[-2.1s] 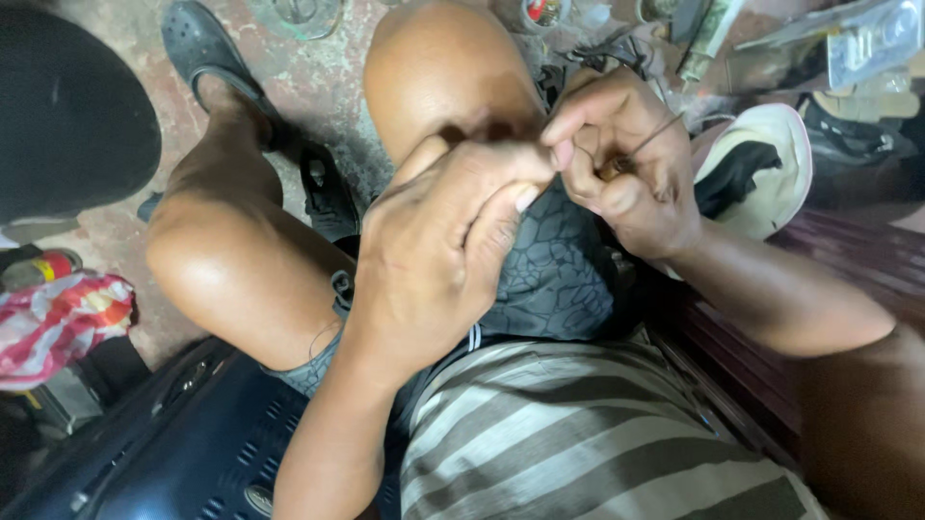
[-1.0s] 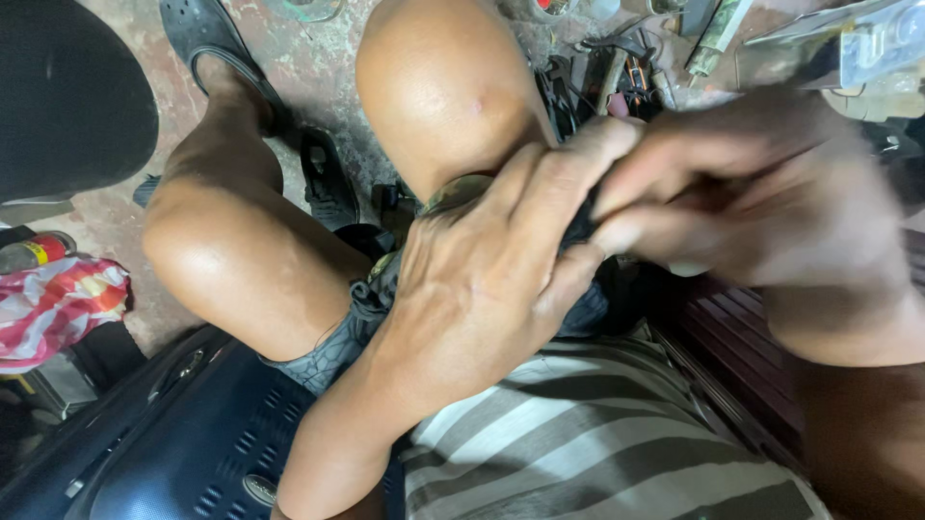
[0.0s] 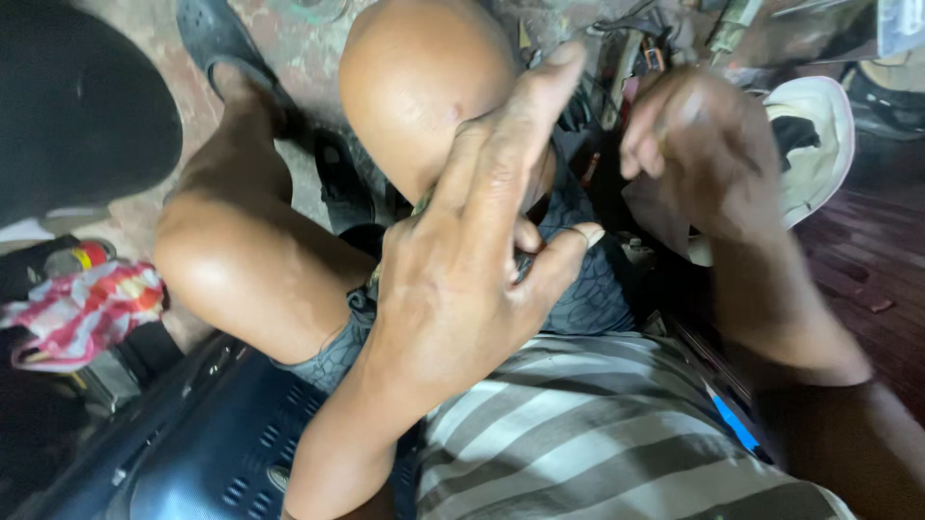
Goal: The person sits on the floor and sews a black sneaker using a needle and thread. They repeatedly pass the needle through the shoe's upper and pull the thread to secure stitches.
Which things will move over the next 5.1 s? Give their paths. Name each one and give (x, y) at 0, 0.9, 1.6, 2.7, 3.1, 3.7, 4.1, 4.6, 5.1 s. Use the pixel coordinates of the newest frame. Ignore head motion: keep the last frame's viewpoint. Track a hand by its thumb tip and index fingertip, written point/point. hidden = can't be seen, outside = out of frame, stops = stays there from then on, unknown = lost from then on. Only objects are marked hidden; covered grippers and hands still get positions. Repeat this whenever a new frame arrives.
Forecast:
black sneaker with camouflage sole: (412, 246) (460, 272) (485, 229) (499, 234) (453, 263) (463, 249) (463, 244) (455, 272) (465, 271)
wooden-handled sewing awl: hidden (641, 211) (656, 113) (667, 124) (599, 162) (585, 138) (583, 135) (573, 179) (566, 197)
thin black thread: hidden hidden (655, 87) (634, 116) hidden hidden hidden hidden hidden
left hand: (585, 237)/(541, 85) (353, 303)/(295, 229) (360, 355)/(336, 335) (361, 374)/(373, 370) (400, 374)/(383, 396) (365, 433)/(349, 433) (418, 362)/(412, 336) (421, 344)/(418, 366) (422, 336)/(419, 379)
right hand: (690, 110)/(652, 145) (608, 273)/(589, 167) (595, 181)/(609, 98) (596, 176)/(608, 91) (539, 215)/(529, 137) (542, 194)/(533, 106) (542, 190)/(530, 101) (528, 230)/(514, 137) (528, 261)/(503, 152)

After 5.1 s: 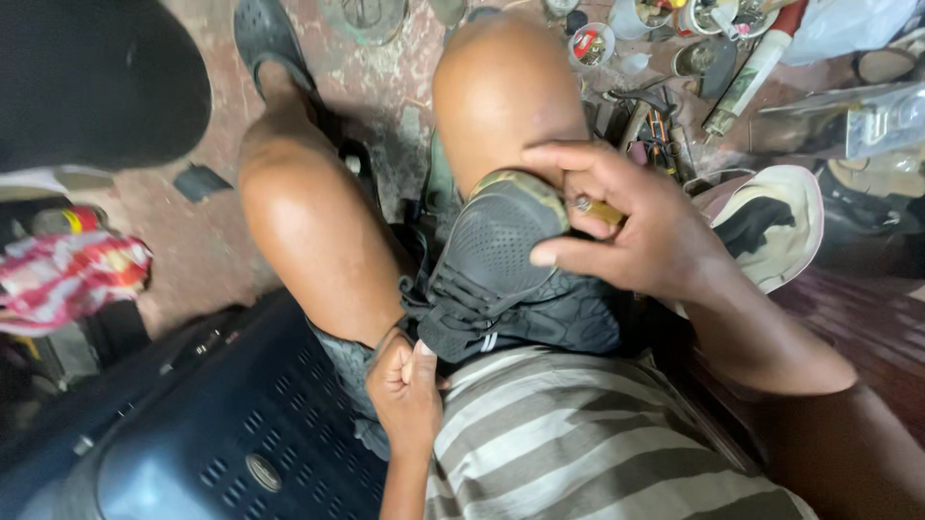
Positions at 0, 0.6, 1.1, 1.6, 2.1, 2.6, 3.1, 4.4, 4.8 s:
black sneaker with camouflage sole: (484, 267) (482, 269) (483, 276) (476, 280) (465, 284) (489, 273) (508, 249) (505, 295) (522, 277)
wooden-handled sewing awl: (590, 207) (560, 200) (560, 190) (639, 184) (468, 259) (606, 157) hidden (538, 284) (556, 267)
left hand: (425, 335)/(415, 378) (427, 342)/(435, 361) (426, 351)/(436, 341) (435, 342)/(430, 362) (428, 361)/(422, 404) (322, 382)/(310, 376) (567, 248)/(468, 172) (564, 308)/(493, 218) (574, 293)/(510, 204)
right hand: (547, 262)/(537, 159) (508, 266)/(491, 172) (515, 257)/(496, 186) (572, 211)/(588, 211) (476, 264)/(504, 242) (588, 158)/(583, 172) (630, 167)/(607, 186) (627, 308)/(550, 267) (654, 279)/(595, 257)

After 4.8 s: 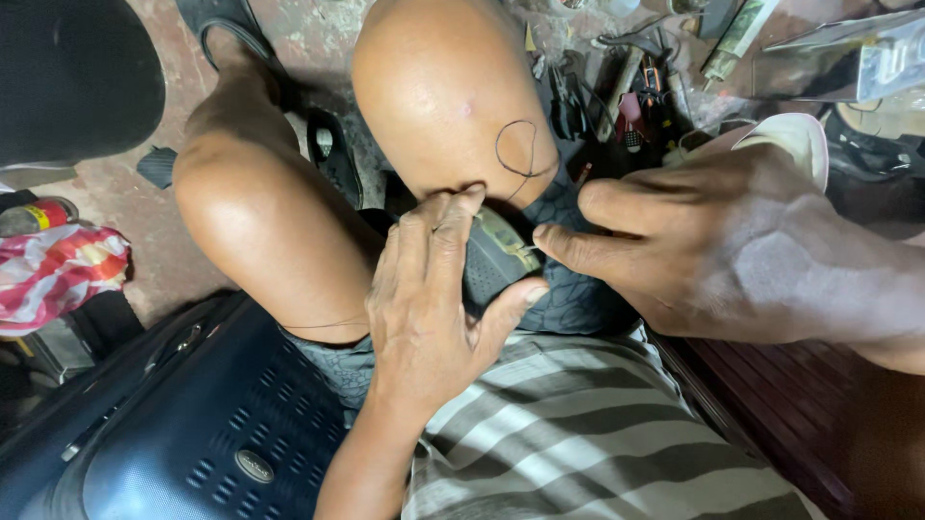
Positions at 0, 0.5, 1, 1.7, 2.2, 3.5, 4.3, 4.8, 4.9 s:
black sneaker with camouflage sole: (488, 267) (465, 270) (477, 259) (448, 279) (491, 243) (436, 249) (438, 243) (429, 250) (423, 251)
wooden-handled sewing awl: (535, 247) (607, 214) (692, 175) (692, 175) (692, 175) hidden (543, 192) (549, 179) (549, 179)
thin black thread: (517, 153) (517, 153) (517, 153) (521, 163) (593, 97) hidden (580, 116) (557, 126) (552, 135)
left hand: (548, 281)/(471, 185) (504, 296)/(434, 200) (395, 345)/(370, 313) (380, 341)/(389, 339) (470, 301)/(478, 289) (425, 296)/(419, 249) (411, 267)/(414, 231) (408, 272)/(412, 244) (407, 271)/(411, 245)
right hand: (642, 259)/(575, 237) (590, 265)/(539, 243) (451, 365)/(424, 338) (443, 294)/(447, 284) (419, 295)/(430, 286) (572, 206)/(566, 195) (536, 203)/(549, 172) (544, 199)/(569, 146) (540, 191)/(556, 162)

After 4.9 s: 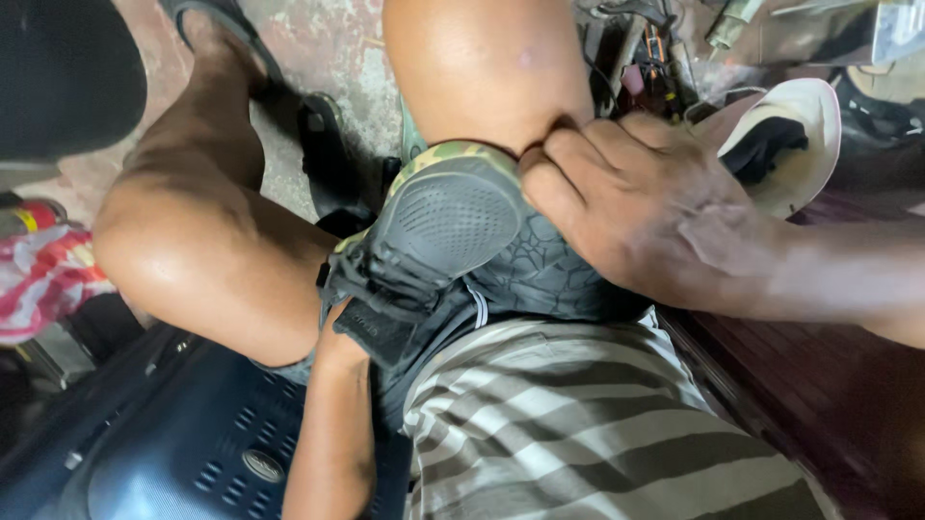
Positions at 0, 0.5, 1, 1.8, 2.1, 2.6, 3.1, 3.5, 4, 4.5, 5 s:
black sneaker with camouflage sole: (423, 253) (430, 258) (523, 225) (523, 225) (523, 225) (523, 225) (523, 225) (523, 225) (523, 225) (523, 225) (449, 231)
wooden-handled sewing awl: (556, 177) (553, 178) (622, 181) (709, 165) (757, 157) (622, 181) (648, 206) (647, 170) (656, 190) hidden hidden
thin black thread: (556, 129) (533, 167) (533, 173) (533, 190) (514, 188) (481, 186) (538, 178) (533, 192) (512, 189) (691, 171) hidden
left hand: (407, 273)/(411, 246) (383, 326)/(398, 301) (478, 290)/(438, 251) (514, 200)/(502, 126) (437, 214)/(454, 133) (445, 200)/(469, 151) (504, 195)/(561, 149) (500, 192)/(557, 151) (486, 178)/(536, 155) (553, 193)/(598, 145) (592, 226)/(637, 95)
right hand: (547, 190)/(564, 160) (598, 173)/(656, 150) (623, 208)/(677, 162) (565, 231)/(568, 203) (632, 193)/(619, 178) (568, 218)/(565, 214) (570, 203)/(589, 195) (585, 210)/(581, 209) (579, 233)/(570, 175) (775, 182)/(742, 197) (573, 226)/(575, 199)

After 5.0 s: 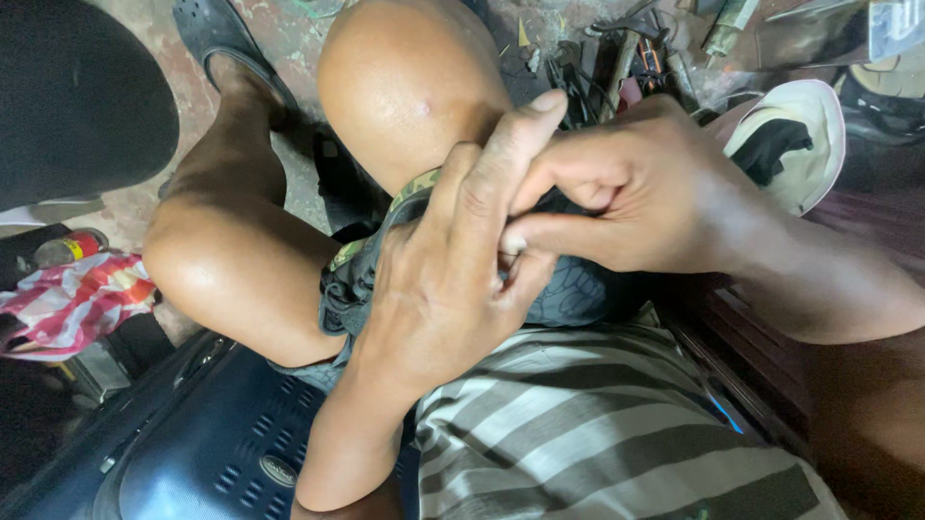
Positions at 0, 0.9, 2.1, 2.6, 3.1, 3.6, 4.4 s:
black sneaker with camouflage sole: (383, 253) (384, 251) (438, 249) (485, 196) (488, 200) (479, 201) (441, 245)
wooden-handled sewing awl: hidden (631, 111) (588, 175) (636, 109) (641, 106) (626, 109) (579, 158)
left hand: (539, 234)/(533, 118) (547, 223)/(484, 86) (385, 340)/(337, 322) (360, 342)/(337, 321) (306, 348)/(307, 343) (348, 313)/(341, 314) (365, 347)/(343, 383)
right hand: (530, 234)/(530, 208) (629, 78)/(592, 114) (538, 233)/(507, 146) (590, 167)/(583, 71) (592, 165)/(597, 60) (583, 173)/(586, 69) (531, 205)/(508, 114)

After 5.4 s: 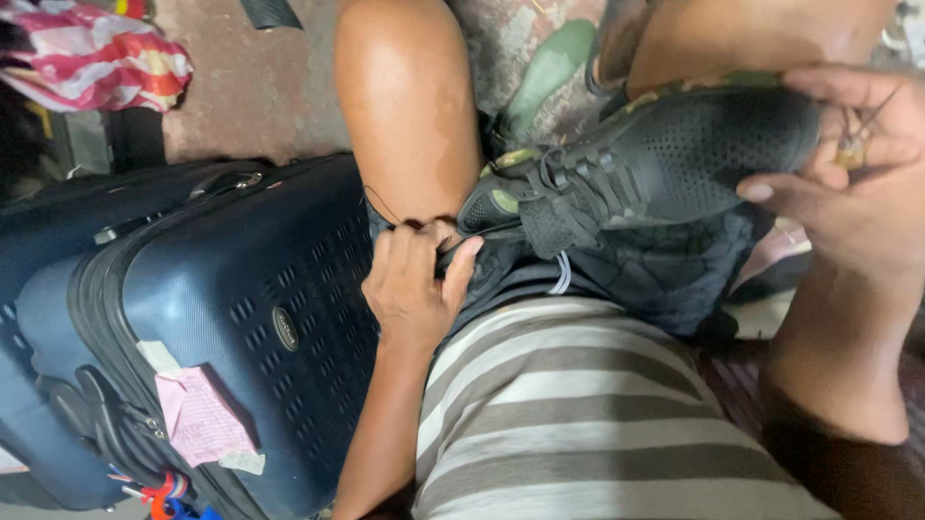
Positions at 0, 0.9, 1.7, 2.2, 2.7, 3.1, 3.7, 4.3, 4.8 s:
black sneaker with camouflage sole: (643, 170) (632, 200) (648, 173) (659, 178) (665, 171) (631, 177) (618, 186) (558, 197) (554, 211)
wooden-handled sewing awl: (850, 149) (819, 191) (837, 158) (861, 158) (861, 154) (820, 160) (777, 191) (865, 171) outside
thin black thread: (379, 205) hidden (420, 214) (422, 214) (416, 206) hidden hidden (386, 221) (374, 229)
left hand: (479, 238)/(448, 224) (380, 256)/(365, 299) (519, 230)/(513, 218) (329, 237)/(307, 230) (505, 219)/(477, 186) (476, 230)/(458, 257) (391, 218)/(411, 235) (484, 221)/(482, 215) (491, 237)/(465, 259)
right hand: (747, 176)/(809, 81) (724, 199)/(786, 119) (741, 184)/(805, 87) (761, 193)/(819, 99) (768, 191)/(822, 96) (729, 199)/(787, 112) (700, 226)/(733, 109) (732, 242)/(782, 88) (904, 145)/(898, 175)

